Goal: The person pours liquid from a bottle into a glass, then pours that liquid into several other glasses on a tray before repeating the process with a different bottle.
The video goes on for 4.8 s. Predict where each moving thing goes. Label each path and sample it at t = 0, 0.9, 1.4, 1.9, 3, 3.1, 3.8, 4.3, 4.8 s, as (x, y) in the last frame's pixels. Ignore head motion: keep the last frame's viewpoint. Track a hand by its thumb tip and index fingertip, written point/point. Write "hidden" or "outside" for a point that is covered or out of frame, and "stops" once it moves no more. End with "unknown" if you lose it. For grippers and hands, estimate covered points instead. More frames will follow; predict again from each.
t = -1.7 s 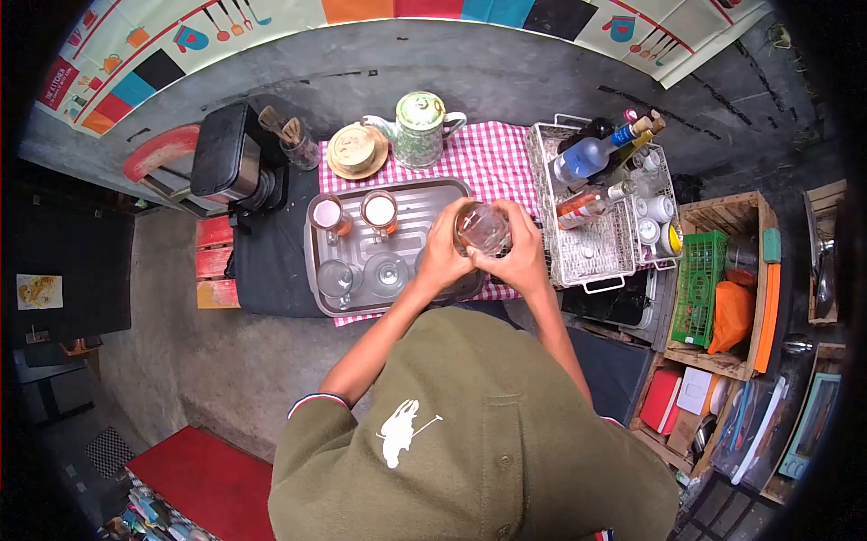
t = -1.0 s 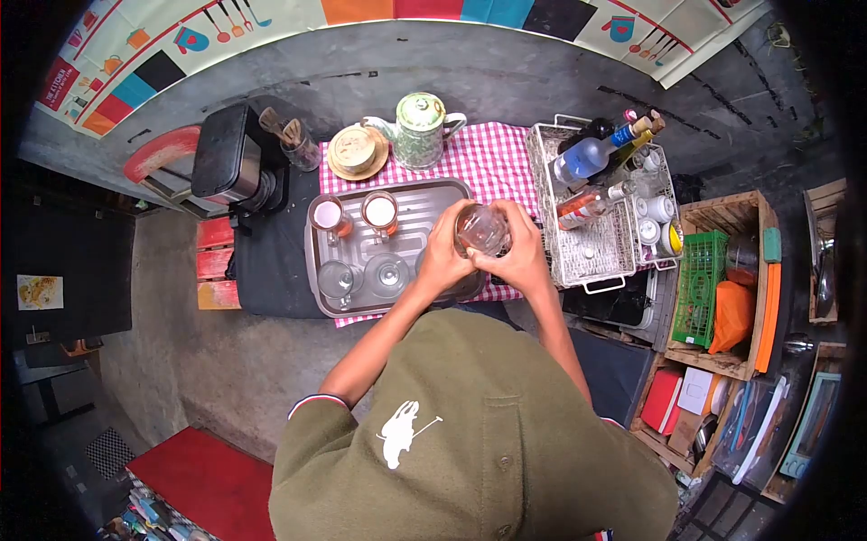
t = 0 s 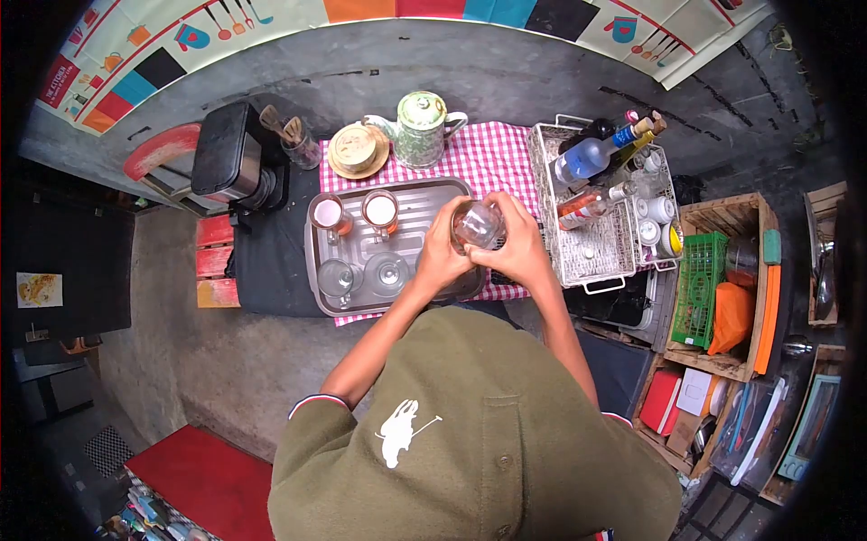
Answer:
small clear glass: (482, 225) (479, 220) (480, 216) (486, 211) (520, 214) (522, 214) (517, 227) (509, 230) (519, 239)
stemmed glass with red drink: (466, 229) (464, 227) (463, 225) (463, 224) (443, 195) (443, 194) (436, 207) stops
left hand: (486, 252)/(464, 197) (484, 246)/(462, 197) (483, 245)/(458, 194) (482, 245)/(458, 194) (468, 211)/(433, 169) (466, 211)/(433, 169) (447, 219)/(427, 180) (444, 223)/(426, 183) (457, 225)/(421, 178)
right hand: (474, 249)/(488, 206) (471, 241)/(488, 204) (471, 235)/(490, 203) (471, 227)/(494, 205) (506, 227)/(514, 204) (507, 227)/(516, 207) (502, 235)/(511, 215) (496, 240)/(506, 220) (506, 252)/(513, 230)

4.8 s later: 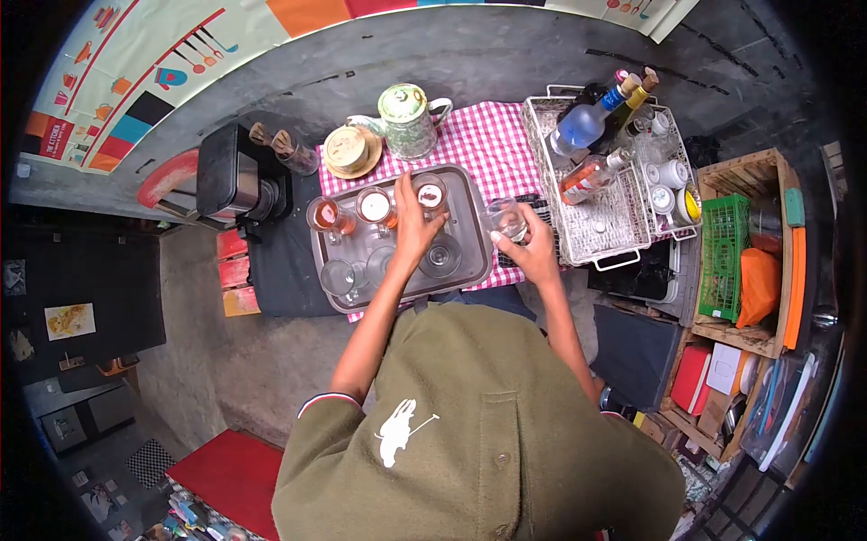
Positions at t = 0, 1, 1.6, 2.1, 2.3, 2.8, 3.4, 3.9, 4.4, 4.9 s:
small clear glass: (507, 222) (542, 217) (557, 191) (558, 183) (558, 178) (559, 184) (563, 187) (570, 194) (577, 198) (579, 199)
clear syrup bottle with red and white label: (588, 177) (588, 177) (588, 177) (588, 174) (587, 178) (605, 184) (633, 210) (637, 228) (639, 236) (639, 238)
left hand: (449, 213)/(406, 170) (550, 236)/(531, 199) (571, 207)/(553, 173) (572, 198)/(550, 162) (584, 189)/(552, 163) (582, 194)/(554, 165) (584, 198)/(558, 167) (586, 208)/(565, 174) (587, 215)/(572, 178) (589, 215)/(577, 179)
right hand: (492, 237)/(501, 213) (542, 240)/(549, 197) (618, 185)/(626, 162) (587, 170)/(593, 156) (588, 165)/(592, 159) (606, 164)/(605, 155) (618, 182)/(613, 178) (614, 216)/(614, 211) (611, 225)/(611, 224) (610, 231)/(609, 224)

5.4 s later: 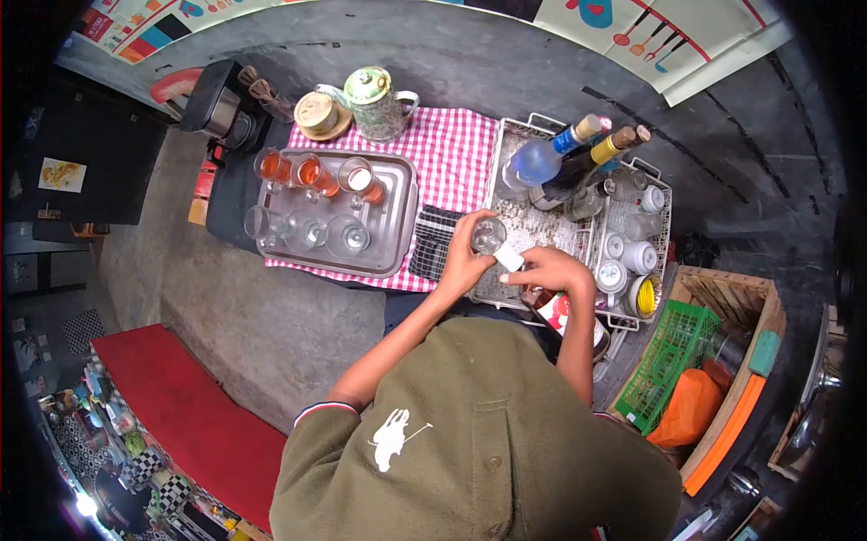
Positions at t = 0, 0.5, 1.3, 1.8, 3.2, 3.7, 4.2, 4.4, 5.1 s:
small clear glass: (488, 237) (486, 236) (484, 238) (480, 238) (479, 238) (480, 238) (485, 231) (486, 226) (481, 207)
clear syrup bottle with red and white label: (551, 304) (551, 304) (550, 305) (546, 306) (545, 306) (546, 305) (545, 303) (545, 297) (549, 245)
left hand: (492, 256)/(492, 215) (494, 257)/(489, 216) (490, 259)/(489, 219) (486, 258)/(486, 218) (488, 257)/(484, 217) (489, 257)/(484, 217) (492, 255)/(486, 212) (499, 247)/(487, 203) (498, 228)/(484, 184)
right hand: (503, 281)/(517, 279) (500, 282)/(518, 279) (498, 282)/(517, 281) (494, 281)/(513, 281) (492, 280)/(512, 280) (493, 280)/(513, 280) (499, 274)/(513, 276) (509, 269)/(515, 269) (556, 211)/(553, 206)

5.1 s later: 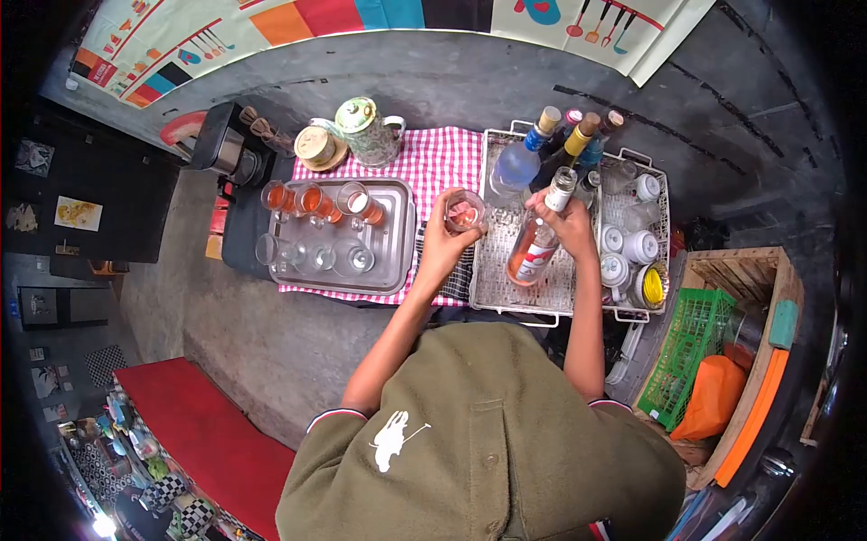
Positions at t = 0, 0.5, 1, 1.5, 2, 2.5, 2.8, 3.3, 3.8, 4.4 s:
small clear glass: (463, 212) (461, 214) (462, 216) (466, 217) (444, 224) (387, 227) (374, 231) (375, 232) (372, 234) (367, 230)
clear syrup bottle with red and white label: (539, 243) (518, 222) stops
left hand: (482, 231)/(464, 191) (477, 234)/(462, 192) (480, 235)/(463, 195) (485, 235)/(468, 196) (459, 245)/(446, 202) (400, 249)/(390, 203) (381, 260)/(368, 202) (340, 233)/(326, 190) (366, 219)/(347, 179) (366, 218)/(351, 182)
right hand: (534, 207)/(534, 203) (511, 208)/(517, 197) (506, 211)/(515, 196) (537, 224)/(558, 205) (451, 260)/(468, 214) (384, 246)/(401, 204) (360, 247)/(385, 208) (357, 246)/(387, 212) (354, 249)/(383, 216) (353, 246)/(379, 214)

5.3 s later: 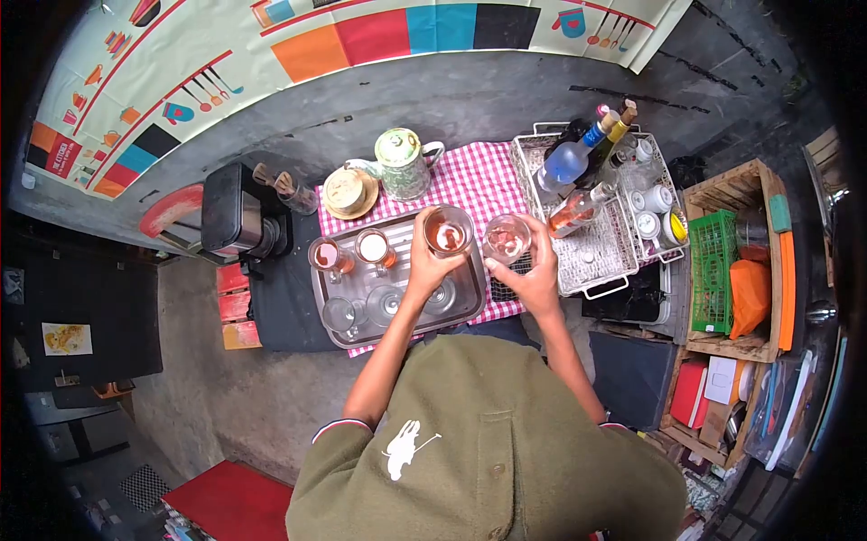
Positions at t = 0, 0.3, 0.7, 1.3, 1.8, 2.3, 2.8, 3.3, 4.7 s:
small clear glass: (507, 239) (503, 242) (501, 253) (497, 265) (492, 262) (487, 257) stops
stemmed glass with red drink: (448, 234) (457, 238) (471, 255) (477, 263) (476, 261) stops
left hand: (468, 253)/(437, 207) (480, 261)/(446, 209) (494, 280)/(466, 223) (496, 283)/(473, 235) (493, 280)/(469, 234) (491, 276)/(465, 231) stops
right hand: (487, 262)/(515, 217) (486, 265)/(513, 219) (486, 278)/(512, 229) (487, 288)/(509, 242) (484, 284)/(502, 239) (482, 280)/(496, 234) (484, 279)/(494, 231) (484, 280)/(492, 236) (480, 280)/(489, 238)

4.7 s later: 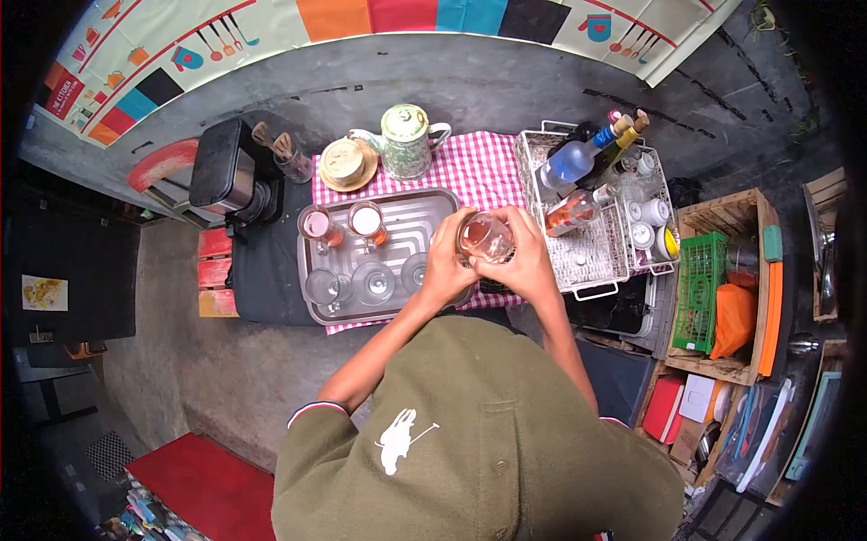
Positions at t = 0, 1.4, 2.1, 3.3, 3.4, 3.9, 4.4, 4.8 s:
small clear glass: (489, 238) hidden (486, 237) (489, 234) (488, 234) (484, 234) (487, 232) (504, 220)

